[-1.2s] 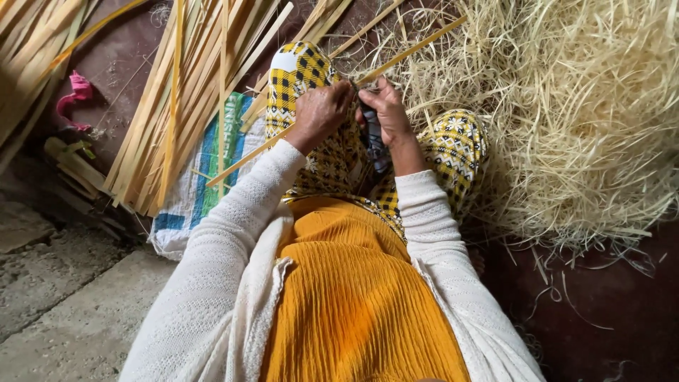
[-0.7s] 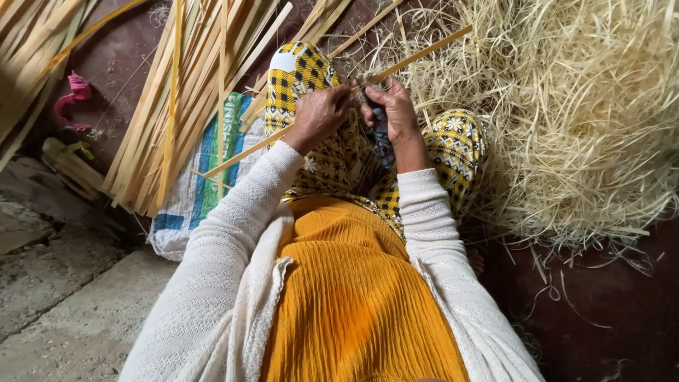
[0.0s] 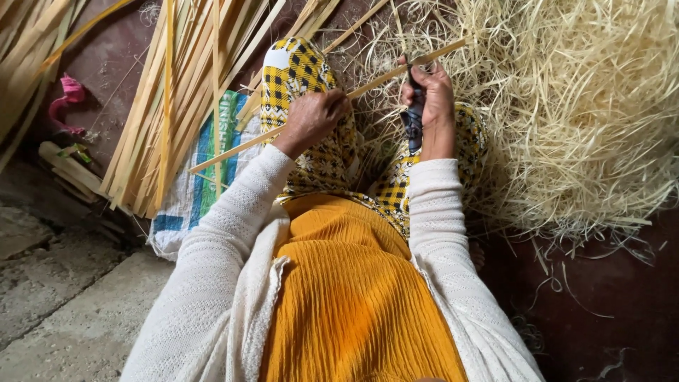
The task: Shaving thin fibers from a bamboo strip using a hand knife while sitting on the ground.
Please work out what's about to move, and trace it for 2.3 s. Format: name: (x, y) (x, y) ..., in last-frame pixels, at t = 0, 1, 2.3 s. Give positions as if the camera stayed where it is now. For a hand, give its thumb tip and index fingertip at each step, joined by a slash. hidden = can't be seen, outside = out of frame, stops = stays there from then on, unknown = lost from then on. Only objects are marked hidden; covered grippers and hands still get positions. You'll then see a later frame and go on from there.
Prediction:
long thin bamboo strip: (331, 104) (358, 62) (384, 64)
knife with dark wrapped handle: (415, 106) (375, 125) (398, 107)
left hand: (347, 100)/(341, 109) (346, 80)/(350, 88) (345, 106)/(347, 116)
right hand: (414, 67)/(417, 58) (365, 87)/(366, 60) (394, 71)/(395, 65)

